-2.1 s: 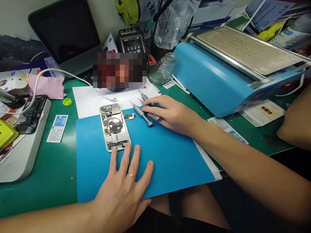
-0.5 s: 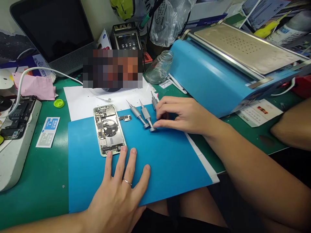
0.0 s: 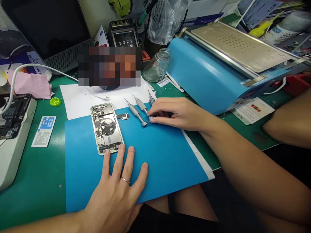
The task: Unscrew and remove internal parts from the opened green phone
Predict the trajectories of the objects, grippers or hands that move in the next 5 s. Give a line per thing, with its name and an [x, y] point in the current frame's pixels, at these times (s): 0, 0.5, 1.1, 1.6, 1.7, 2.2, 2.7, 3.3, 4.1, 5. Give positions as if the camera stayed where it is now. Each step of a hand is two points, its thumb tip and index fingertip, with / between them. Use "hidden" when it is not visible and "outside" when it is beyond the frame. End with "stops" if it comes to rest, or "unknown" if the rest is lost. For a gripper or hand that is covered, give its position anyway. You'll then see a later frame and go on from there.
gray precision screwdriver: [143, 107] [142, 110] [139, 112] stops
dark gray precision screwdriver: [153, 102] [147, 106] [144, 110] [145, 111] [145, 111] [145, 111] [145, 111] [144, 113] [143, 114] [148, 111]
right hand: [151, 122]/[148, 119] [147, 128]/[141, 126] [152, 126]/[142, 123] [182, 132]/[138, 124] [182, 134]/[135, 124] [190, 125]/[140, 122] [194, 119]/[145, 122] [194, 121]/[152, 125] [191, 127]/[151, 126] [158, 115]/[148, 117]

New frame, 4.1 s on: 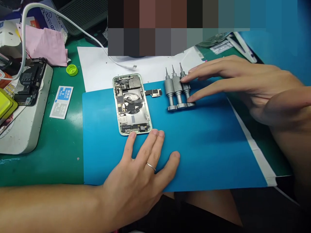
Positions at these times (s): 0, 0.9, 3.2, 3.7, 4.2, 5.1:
dark gray precision screwdriver: [186, 85] [191, 83] [162, 111] [162, 114] [168, 98] [174, 83]
left hand: [167, 186]/[178, 153] [168, 188]/[178, 153] [164, 182]/[175, 154] stops
right hand: [295, 103]/[188, 105] [205, 90]/[188, 93] [148, 120]/[135, 105] [147, 124]/[132, 100] unknown

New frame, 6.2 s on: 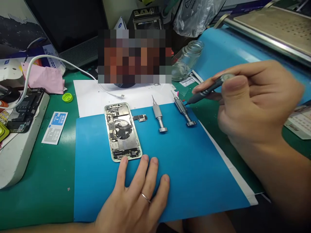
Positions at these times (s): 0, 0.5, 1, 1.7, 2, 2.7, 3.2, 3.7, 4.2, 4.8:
gray precision screwdriver: [205, 92] [201, 95] [197, 96] [119, 145] [136, 140] [130, 142] [129, 142] [128, 142] [125, 146] [125, 149]
left hand: [169, 217]/[170, 177] [167, 215]/[168, 176] [166, 215]/[168, 176] [161, 205]/[168, 175] [161, 204]/[168, 174] [162, 206]/[168, 175] [161, 206]/[169, 176] [160, 210]/[169, 177] [162, 206]/[169, 176] [163, 208]/[170, 177]
right hand: [228, 80]/[211, 78] [232, 78]/[216, 74] [178, 106]/[200, 71] unknown

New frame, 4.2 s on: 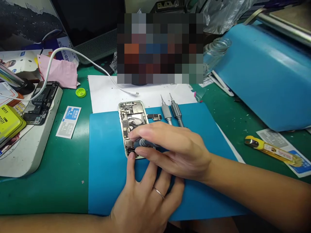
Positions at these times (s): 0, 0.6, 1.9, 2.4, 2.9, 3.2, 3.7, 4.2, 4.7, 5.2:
gray precision screwdriver: [145, 143] [144, 146] [148, 141] [148, 139] [149, 140] [148, 139] [145, 137] [149, 139] [147, 141] [147, 137]
right hand: [137, 149]/[132, 137] [141, 145]/[132, 143] [144, 146]/[139, 121] [140, 146]/[138, 122] [140, 143]/[140, 111] [140, 144]/[135, 115] [137, 142]/[126, 132] [140, 144]/[136, 120] [143, 145]/[142, 121] [142, 144]/[142, 116]

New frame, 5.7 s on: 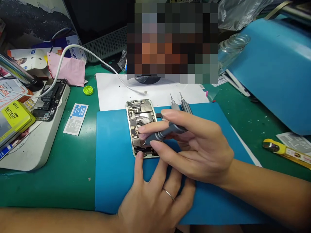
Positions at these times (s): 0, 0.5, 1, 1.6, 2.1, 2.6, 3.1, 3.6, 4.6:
gray precision screwdriver: [164, 133] [163, 134] [165, 134] [164, 138] [164, 138] [164, 133] [167, 131] [173, 134] [185, 127]
left hand: [186, 206]/[194, 176] [184, 205]/[194, 176] [185, 206]/[193, 176] [183, 206]/[195, 176] [185, 206]/[195, 177] [200, 215]/[187, 191] [142, 152]/[139, 145] [148, 155]/[142, 145] [142, 148]/[143, 150]
right hand: [154, 143]/[161, 114] [154, 143]/[164, 115] [155, 142]/[168, 113] [154, 145]/[164, 121] [156, 145]/[163, 119] [155, 143]/[163, 113] [154, 143]/[167, 110] [157, 144]/[180, 111] unknown

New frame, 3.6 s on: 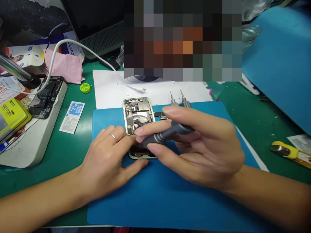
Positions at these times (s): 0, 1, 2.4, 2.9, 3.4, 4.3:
gray precision screwdriver: [164, 135] [176, 128] [152, 127] [156, 126] [160, 122] [154, 125]
left hand: [143, 155]/[138, 146] [136, 148]/[139, 150] [126, 144]/[131, 145] [129, 145]/[132, 146] [128, 144]/[131, 148] [126, 142]/[131, 147]

